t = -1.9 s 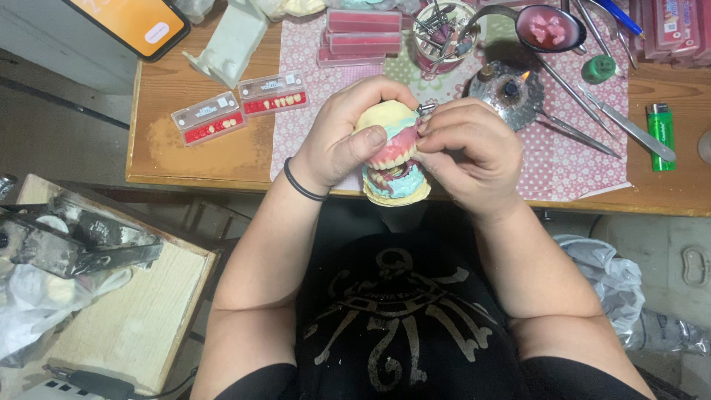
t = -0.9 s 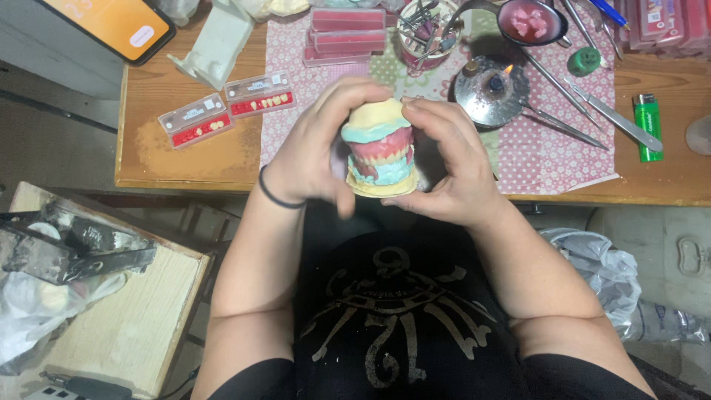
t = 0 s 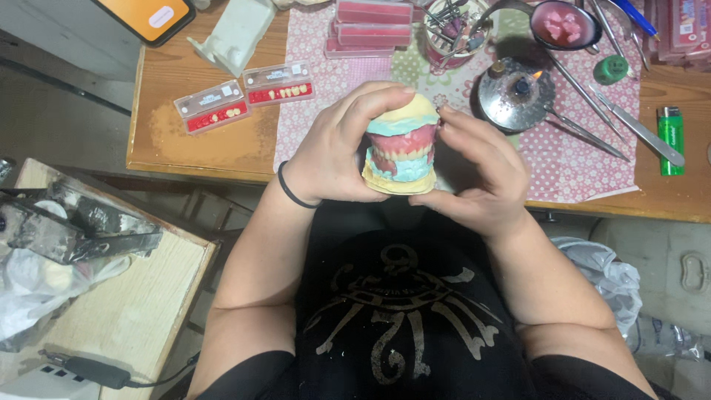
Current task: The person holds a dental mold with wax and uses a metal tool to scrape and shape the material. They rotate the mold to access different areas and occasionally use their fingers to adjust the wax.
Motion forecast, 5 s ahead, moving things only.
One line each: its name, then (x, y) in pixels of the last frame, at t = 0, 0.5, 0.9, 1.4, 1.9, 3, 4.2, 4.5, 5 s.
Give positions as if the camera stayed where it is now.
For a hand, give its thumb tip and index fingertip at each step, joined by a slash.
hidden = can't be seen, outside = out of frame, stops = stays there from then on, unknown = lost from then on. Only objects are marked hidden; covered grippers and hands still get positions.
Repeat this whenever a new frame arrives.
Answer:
left hand: (415, 187)/(410, 99) (422, 191)/(414, 98) (424, 192)/(417, 97) (421, 192)/(416, 99) (421, 191)/(415, 98) (421, 187)/(407, 81) (421, 191)/(407, 86) (422, 193)/(406, 84) (417, 182)/(397, 84)
right hand: (409, 200)/(445, 128) (412, 196)/(440, 139) (413, 195)/(441, 141) (413, 194)/(443, 136) (413, 198)/(454, 134) (391, 211)/(479, 136) (394, 209)/(477, 138) (401, 207)/(476, 128) (406, 204)/(461, 114)

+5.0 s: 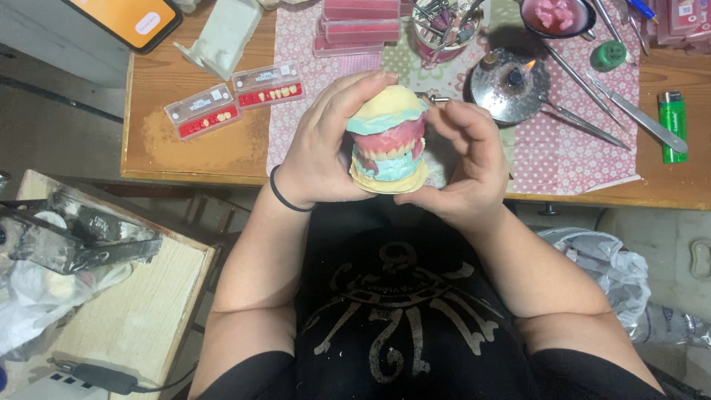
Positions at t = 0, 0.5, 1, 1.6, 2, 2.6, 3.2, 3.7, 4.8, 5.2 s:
dental mold with pink wax dentures on a metal articulator: (389, 140) (385, 136) (386, 139) (388, 139) (391, 139) (387, 135) (394, 135) (401, 142) (391, 98) (389, 95)
left hand: (410, 181)/(384, 83) (409, 184)/(380, 82) (408, 186)/(381, 85) (410, 186)/(383, 87) (412, 188)/(383, 83) (415, 189)/(374, 82) (419, 184)/(379, 83) (362, 156)/(383, 76) (377, 54)/(359, 60) (377, 49)/(364, 56)
right hand: (401, 204)/(453, 110) (404, 200)/(447, 100) (404, 200)/(450, 101) (404, 202)/(456, 105) (406, 202)/(460, 108) (414, 191)/(443, 87) (416, 199)/(448, 83) (413, 201)/(455, 89) (385, 173)/(421, 98) (383, 173)/(420, 99)

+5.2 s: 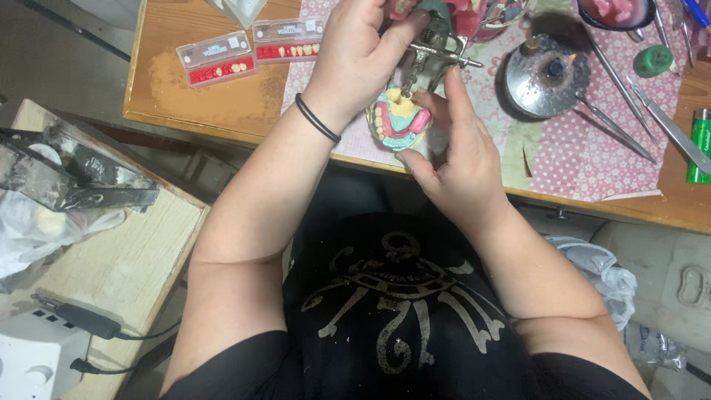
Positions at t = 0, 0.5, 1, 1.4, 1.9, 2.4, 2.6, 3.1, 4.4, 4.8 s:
dental mold with pink wax dentures on a metal articulator: (422, 67) (423, 66) (422, 65) (422, 66) (422, 65) (423, 65) (424, 65) (426, 67) (428, 63) (434, 55)
metal wax carving tool: (618, 131) (618, 131) (618, 131) (618, 131) (618, 131) (618, 131) (618, 131) (618, 131) (620, 124) (632, 145)
left hand: (419, 13)/(403, 20) (420, 12)/(404, 21) (419, 11)/(402, 22) (420, 12)/(404, 19) (420, 11)/(402, 21) (421, 10)/(403, 20) (422, 11)/(402, 20) (423, 14)/outside (460, 48)/outside (474, 26)/outside
right hand: (400, 152)/(455, 76) (408, 148)/(456, 73) (403, 149)/(456, 73) (413, 145)/(457, 71) (414, 144)/(455, 72) (422, 139)/(457, 71) (422, 139)/(456, 72) (425, 136)/(456, 73) (630, 128)/(611, 128) (622, 134)/(643, 117)

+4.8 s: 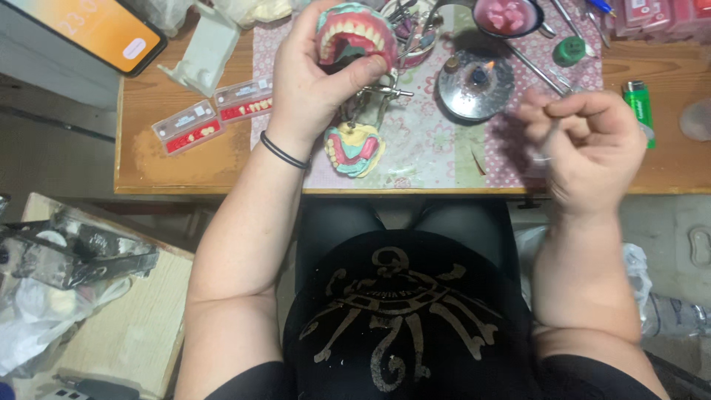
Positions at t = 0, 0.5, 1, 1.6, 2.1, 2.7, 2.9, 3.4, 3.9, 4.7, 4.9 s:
dental mold with pink wax dentures on a metal articulator: (358, 91) (378, 136) (373, 153) (378, 153) (380, 152) (381, 154) (381, 154) (381, 156) (383, 157) stops
metal wax carving tool: (552, 131) (582, 99) (565, 97) (514, 129) (513, 139) (509, 129) (504, 134) (475, 178) (501, 158) (457, 181) (445, 191)
left hand: (383, 62)/(356, 11) (407, 94)/(399, 67) (414, 109)/(419, 89) (423, 114)/(418, 98) (429, 120)/(417, 102) (434, 125)/(416, 108) (433, 125)/(415, 108) (429, 125)/(406, 109) (430, 127)/(409, 112) (426, 132)/(401, 113) (424, 130)/(399, 112)
right hand: (540, 123)/(554, 105) (568, 77)/(547, 82) (556, 77)/(536, 77) (506, 115)/(490, 113) (483, 126)/(468, 129) (487, 122)/(470, 129) (483, 126)/(468, 133) (448, 146)/(434, 153) (474, 139)/(454, 144) (438, 142)/(425, 149) (426, 146)/(419, 151)

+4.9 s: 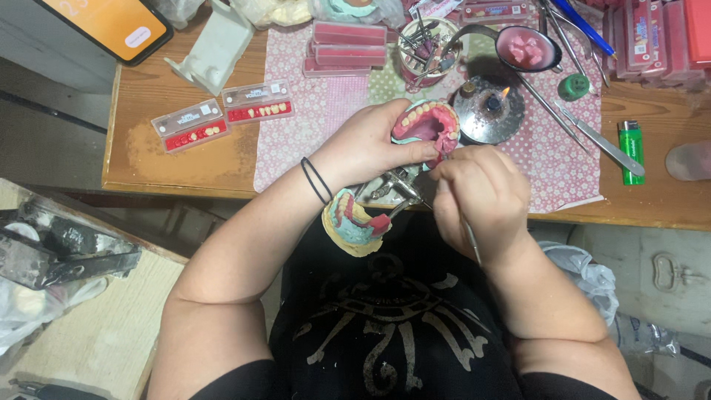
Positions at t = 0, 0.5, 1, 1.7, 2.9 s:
dental mold with pink wax dentures on a metal articulator: (398, 179) (394, 177) (389, 172) (378, 136) (382, 121)
metal wax carving tool: (463, 217) (525, 215) (445, 149) (513, 179) (650, 53)
left hand: (440, 153)/(414, 132) (430, 151)/(411, 133) (416, 129)/(392, 115) (384, 91)/(367, 68) (381, 88)/(357, 56)
right hand: (445, 170)/(436, 174) (480, 189)/(463, 172) (419, 124)/(435, 147) (476, 135)/(523, 154) (621, 45)/(658, 3)

